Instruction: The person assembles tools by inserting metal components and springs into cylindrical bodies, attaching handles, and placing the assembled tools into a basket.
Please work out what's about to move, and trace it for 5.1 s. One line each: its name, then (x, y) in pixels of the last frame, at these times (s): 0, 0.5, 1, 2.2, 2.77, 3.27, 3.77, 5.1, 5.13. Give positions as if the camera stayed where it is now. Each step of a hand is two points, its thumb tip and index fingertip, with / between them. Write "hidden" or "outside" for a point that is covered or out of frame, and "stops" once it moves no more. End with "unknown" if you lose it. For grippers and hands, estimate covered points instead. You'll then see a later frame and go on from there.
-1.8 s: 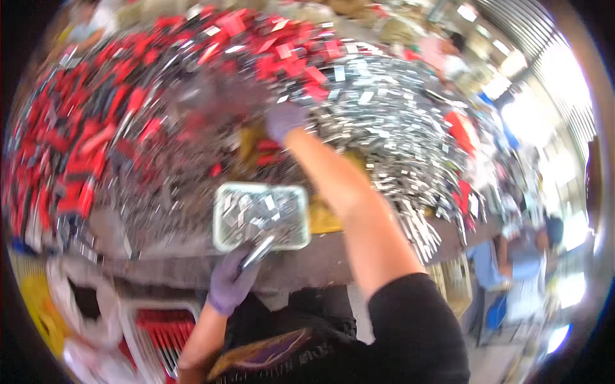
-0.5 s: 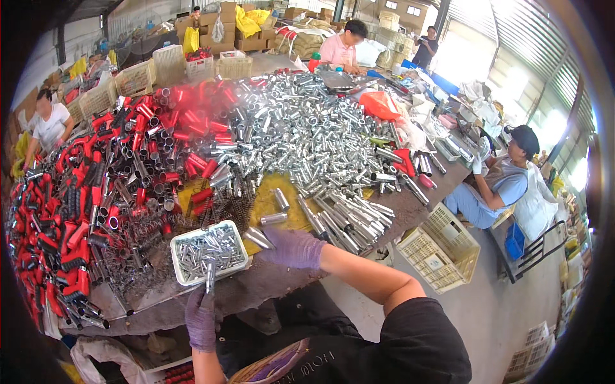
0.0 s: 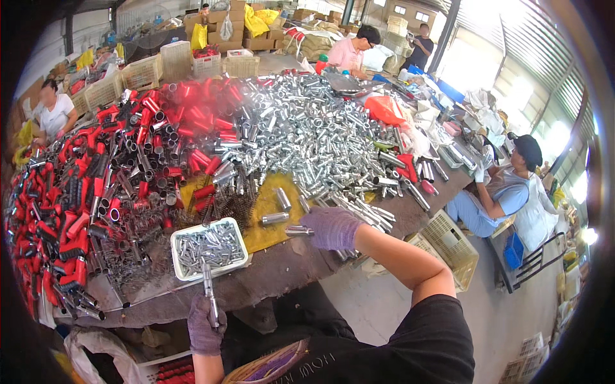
steel tool barrel: (210, 298) (216, 303) (251, 302) (216, 299) (220, 298) (225, 289) hidden (222, 261) (234, 256)
slim steel inner tube: (300, 231) (296, 252) (258, 263) (212, 280) (215, 277) hidden hidden hidden hidden
left hand: (202, 299)/(210, 299) (203, 300)/(216, 301) (235, 304)/(254, 307) (215, 304)/(228, 305) (226, 302)/(232, 294) (244, 295)/(236, 271) (215, 292)/(210, 275) (228, 276)/(221, 263) (229, 273)/(222, 262)
right hand: (313, 239)/(310, 227) (293, 243)/(293, 226) (250, 254)/(247, 245) (216, 239)/(213, 235) (235, 297)/(228, 290) (222, 288)/(223, 275) (199, 283)/(202, 270) (210, 188)/(208, 185) (216, 185)/(212, 182)

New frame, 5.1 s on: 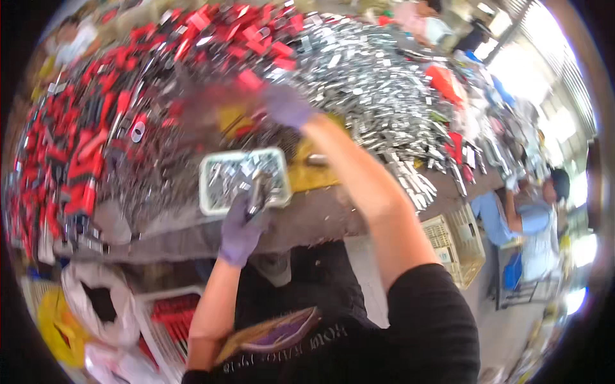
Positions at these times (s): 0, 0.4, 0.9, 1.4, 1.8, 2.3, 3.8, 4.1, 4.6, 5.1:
steel tool barrel: (257, 199) (244, 197) (261, 209) (268, 227) (245, 235) (215, 228) hidden hidden (240, 211) (238, 222)
red printed sleeve: hidden (293, 171) (293, 238) (286, 181) (253, 213) (222, 204) hidden hidden (251, 194) (257, 202)
left hand: (249, 218)/(243, 204) (262, 204)/(262, 198) (279, 216)/(275, 211) (277, 244)/(275, 240) (257, 235)/(249, 213) (227, 223)/(221, 204) (235, 228)/(228, 206) (240, 231)/(228, 207) (258, 218)/(241, 198) (256, 230)/(244, 198)
right hand: (243, 119)/(238, 115) (309, 167)/(294, 158) (295, 225)/(286, 199) (282, 194)/(280, 157) (261, 162)/(262, 149) (301, 123)/(301, 121) (187, 213)/(180, 197) (187, 215)/(177, 196) (214, 167)/(207, 159) (264, 183)/(250, 178)

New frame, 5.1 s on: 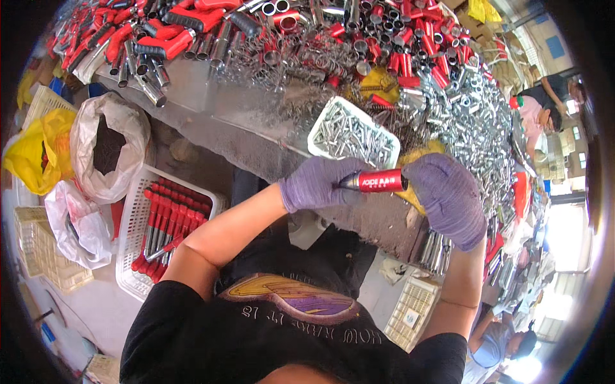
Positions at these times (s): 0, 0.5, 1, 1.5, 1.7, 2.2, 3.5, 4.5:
steel tool barrel: (350, 181) (319, 179) (319, 171) hidden hidden hidden (362, 209) (352, 213)
red printed sleeve: (381, 180) (341, 175) (334, 165) (298, 169) (307, 172) (325, 172) (391, 222) (382, 225)
red and black pistol-grip handle: hidden hidden hidden hidden hidden outside (440, 251) (429, 245)
left hand: (362, 203)/(370, 167) (338, 192)/(346, 171) (330, 184)/(337, 154) (315, 185)/(312, 173) (324, 187)/(321, 180) (338, 190)/(339, 179) (356, 214)/(368, 200) (359, 230)/(363, 208)
right hand: (422, 181)/(416, 166) (387, 175)/(384, 160) (377, 161)/(372, 141) (339, 17)/(337, 1) outside outside (428, 248)/(431, 233) (417, 259)/(427, 228)

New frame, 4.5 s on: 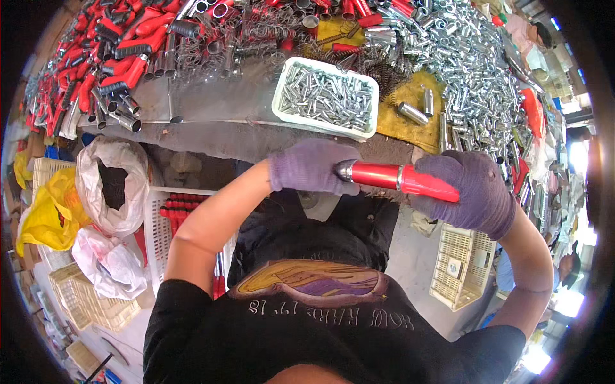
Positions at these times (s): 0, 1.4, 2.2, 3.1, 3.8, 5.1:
steel tool barrel: (343, 171) (327, 167) (345, 127) (369, 167) (368, 157) (359, 192)
red printed sleeve: (375, 175) (353, 178) hidden hidden hidden hidden
red and black pistol-grip handle: (432, 185) (401, 202) (330, 199) hidden (301, 206) (293, 189)
silver nozzle cap: hidden hidden hidden hidden (414, 103) (382, 185)
left hand: (355, 187)/(353, 163) (334, 171)/(340, 155) (355, 152)/(351, 143) (366, 191)/(358, 180) (368, 177)/(367, 165) (366, 208)/(363, 190)
right hand: (422, 204)/(425, 165) (402, 212)/(392, 214) (482, 133)/(480, 126) (431, 58)/(430, 56) (428, 98)/(418, 87) (374, 210)/(380, 172)

